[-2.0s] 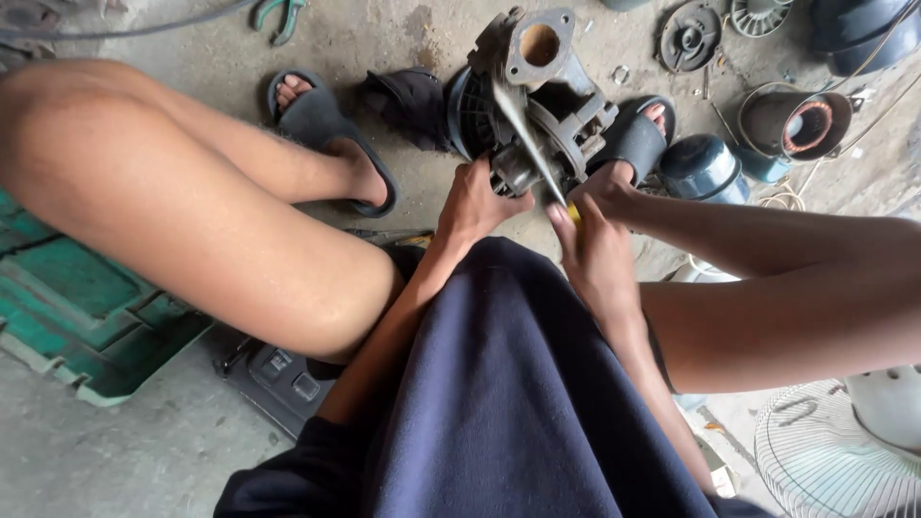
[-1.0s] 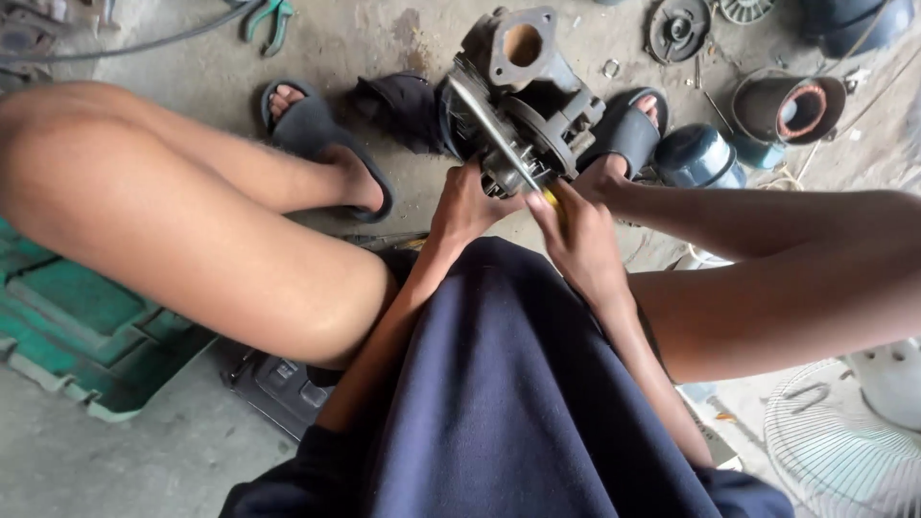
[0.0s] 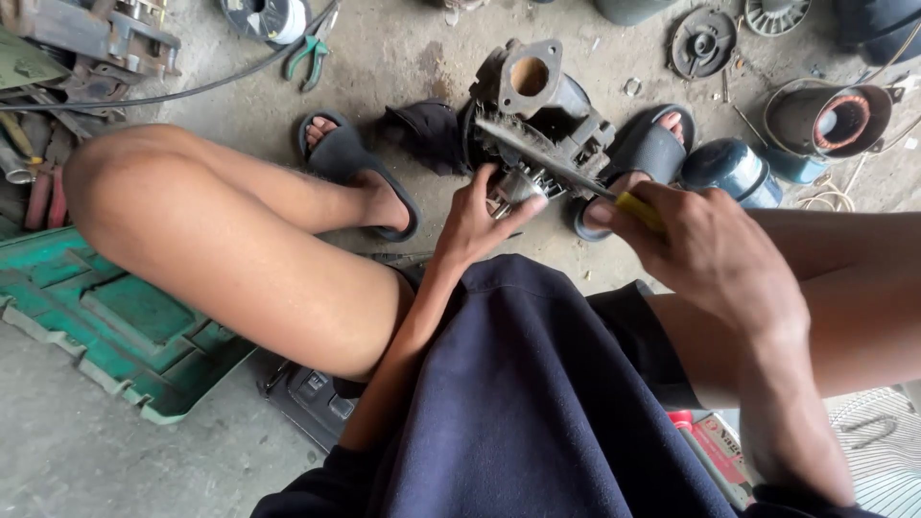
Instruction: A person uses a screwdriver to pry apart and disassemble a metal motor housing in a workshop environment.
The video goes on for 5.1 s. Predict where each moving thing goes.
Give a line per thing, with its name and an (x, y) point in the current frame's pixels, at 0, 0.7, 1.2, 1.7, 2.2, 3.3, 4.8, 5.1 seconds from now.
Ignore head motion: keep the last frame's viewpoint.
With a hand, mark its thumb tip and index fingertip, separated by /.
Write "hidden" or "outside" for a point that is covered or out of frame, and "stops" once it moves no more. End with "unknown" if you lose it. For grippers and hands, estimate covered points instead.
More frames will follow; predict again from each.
wire brush with yellow handle: (576, 177) (582, 197) (573, 199) (544, 195) (560, 224) (540, 199) (524, 188) (530, 193)
left hand: (538, 210)/(502, 174) (496, 165)/(498, 169) (535, 180)/(528, 185) (521, 210)/(502, 178) (524, 214)/(506, 178) (517, 210)/(497, 171) (523, 214)/(500, 194) (522, 217)/(502, 200)
right hand: (607, 223)/(631, 234) (590, 242)/(618, 262) (588, 240)/(577, 265) (561, 230)/(566, 254) (581, 263)/(591, 285) (557, 235)/(566, 224) (535, 219)/(553, 237) (539, 227)/(565, 237)

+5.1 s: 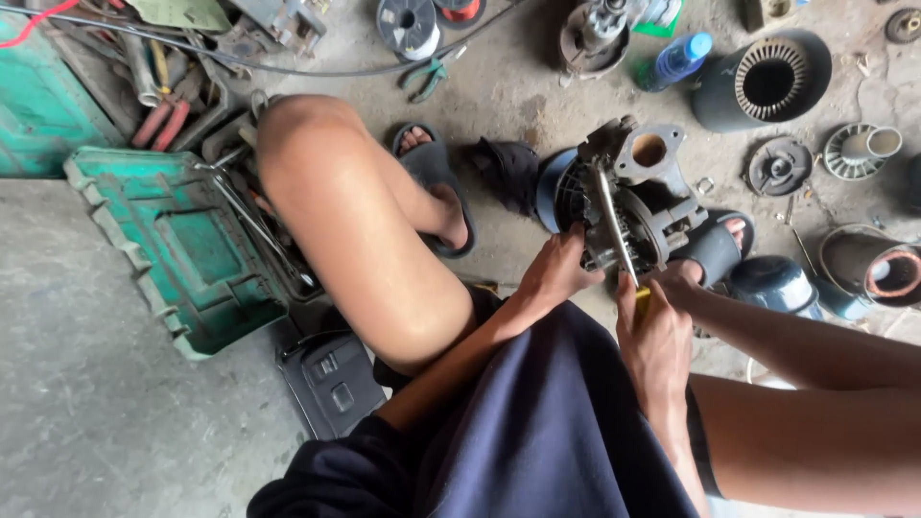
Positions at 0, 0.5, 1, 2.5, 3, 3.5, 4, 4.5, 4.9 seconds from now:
wire brush with yellow handle: (622, 245) (623, 226) (596, 205) (630, 232) (634, 233) (633, 238) (635, 243) stops
left hand: (601, 265)/(587, 246) (594, 267)/(583, 239) (596, 259)/(583, 244) (624, 259)/(585, 224) (635, 259)/(580, 212) (629, 271)/(584, 220) (619, 275)/(586, 223) (618, 252)/(597, 254) (601, 248)/(581, 237)
right hand: (625, 276)/(640, 293) (616, 256)/(623, 269) (595, 231)/(611, 242) (627, 260)/(629, 286) (628, 260)/(631, 290) (630, 265)/(631, 292) (633, 269)/(634, 296) stops

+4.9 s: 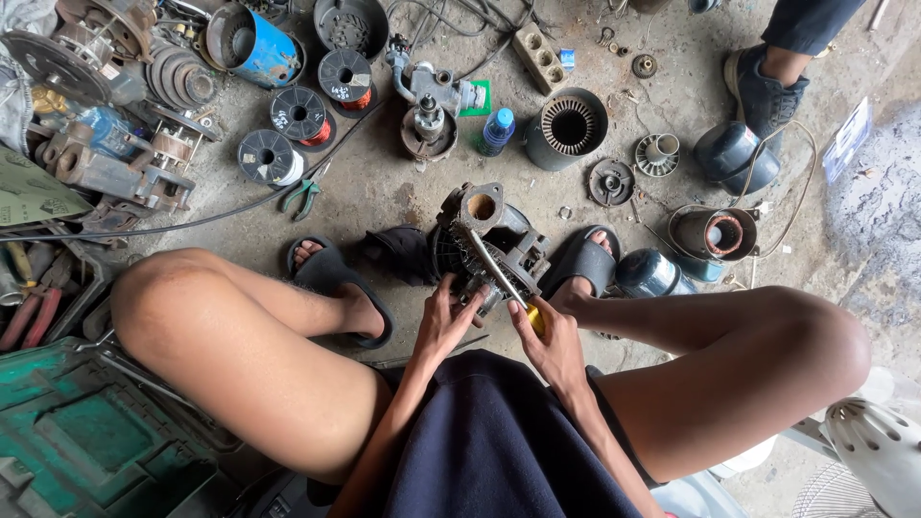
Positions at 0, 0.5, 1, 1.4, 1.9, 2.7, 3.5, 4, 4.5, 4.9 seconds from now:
left hand: (481, 292)/(465, 287) (481, 289)/(466, 288) (509, 307)/(462, 275) (503, 305)/(471, 279) (512, 308)/(485, 296) (498, 317)/(476, 288) (499, 312)/(476, 295) (504, 306)/(469, 280) (504, 307)/(462, 275) (502, 308)/(461, 278)

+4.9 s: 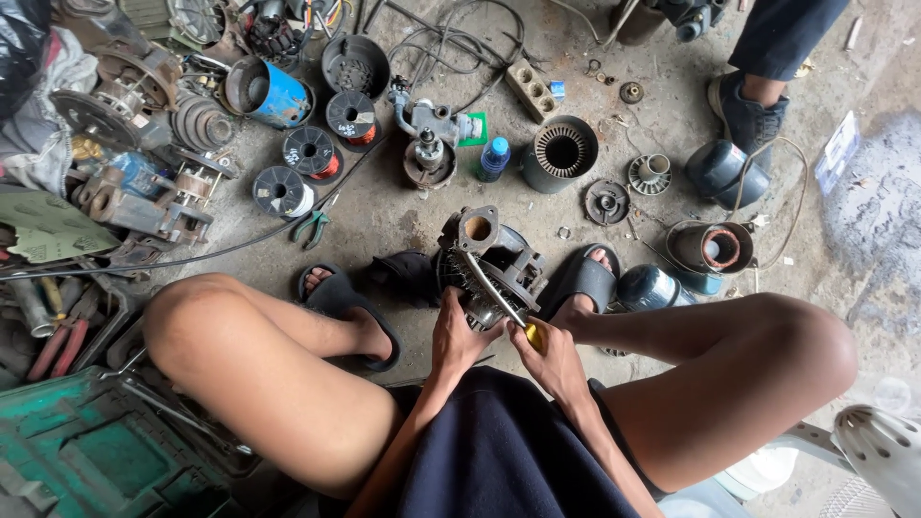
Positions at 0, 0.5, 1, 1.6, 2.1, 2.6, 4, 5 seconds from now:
wire brush with yellow handle: (502, 302) (497, 304) (508, 303) (508, 303) (493, 298) (504, 306) (485, 279) (508, 313)
left hand: (508, 322)/(468, 295) (498, 322)/(473, 311) (513, 328)/(465, 290) (507, 329)/(467, 293) (502, 324)/(480, 313) (511, 326)/(481, 312) (502, 320)/(487, 313) (509, 331)/(489, 322)
right hand: (514, 330)/(522, 344) (508, 332)/(520, 330) (516, 332)/(525, 341) (520, 332)/(534, 347) (504, 332)/(523, 339) (520, 343)/(536, 345) (496, 311)/(509, 316) (519, 345)/(536, 345)

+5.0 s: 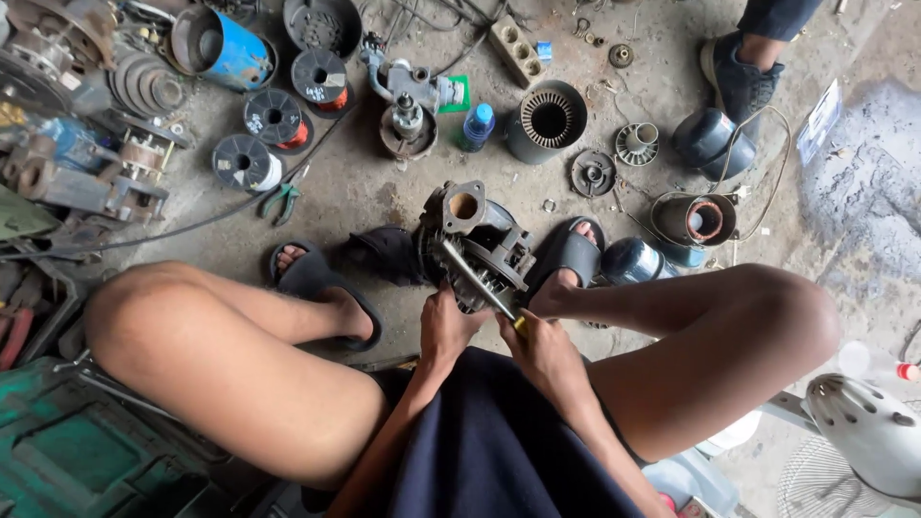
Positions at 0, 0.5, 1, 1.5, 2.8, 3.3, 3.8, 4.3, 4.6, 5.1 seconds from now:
wire brush with yellow handle: (486, 291) (480, 278) (462, 257) (463, 267) (482, 285) (479, 275) (457, 258) (495, 288) stops
left hand: (488, 309)/(467, 299) (487, 303)/(465, 293) (476, 303)/(465, 293) (473, 311)/(464, 294) (488, 305)/(463, 295) (490, 304)/(471, 298) (474, 296)/(469, 298) (466, 330)/(438, 301) (454, 319)/(452, 315) (440, 311)/(435, 305)
right hand: (498, 324)/(515, 323) (491, 312)/(503, 303) (476, 290)/(488, 292) (477, 305)/(493, 299) (503, 322)/(520, 311) (487, 311)/(499, 302) (467, 293)/(484, 292) (513, 319)/(529, 340) stops

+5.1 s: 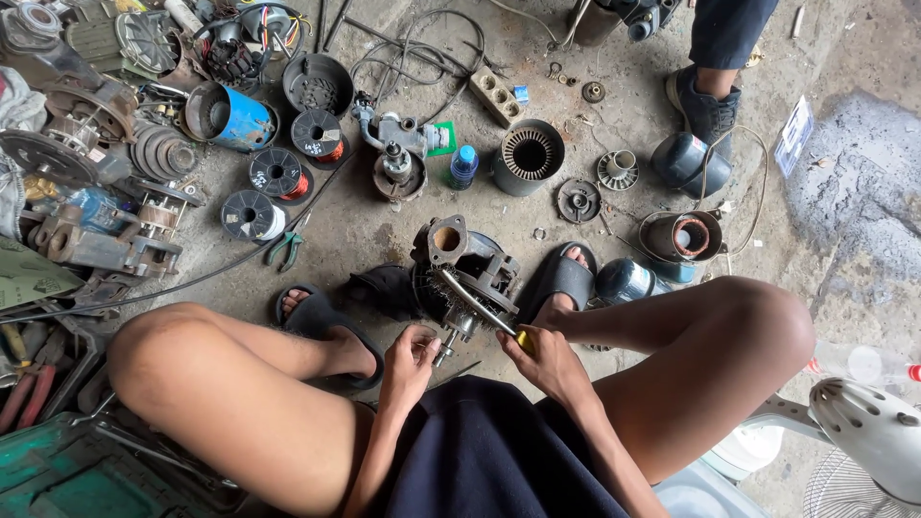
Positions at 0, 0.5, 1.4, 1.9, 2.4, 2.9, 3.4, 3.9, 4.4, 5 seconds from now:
left hand: (438, 341)/(433, 335) (447, 362)/(428, 328) (447, 362)/(432, 338) (447, 360)/(433, 344) (449, 361)/(436, 345) (444, 361)/(447, 355) (495, 356)/(443, 314) (482, 331)/(458, 315) stops
right hand: (503, 342)/(523, 361) (502, 340)/(524, 359) (502, 339)/(522, 357) (503, 339)/(523, 356) (502, 341)/(520, 355) (503, 341)/(521, 354) (503, 338)/(517, 347) stops

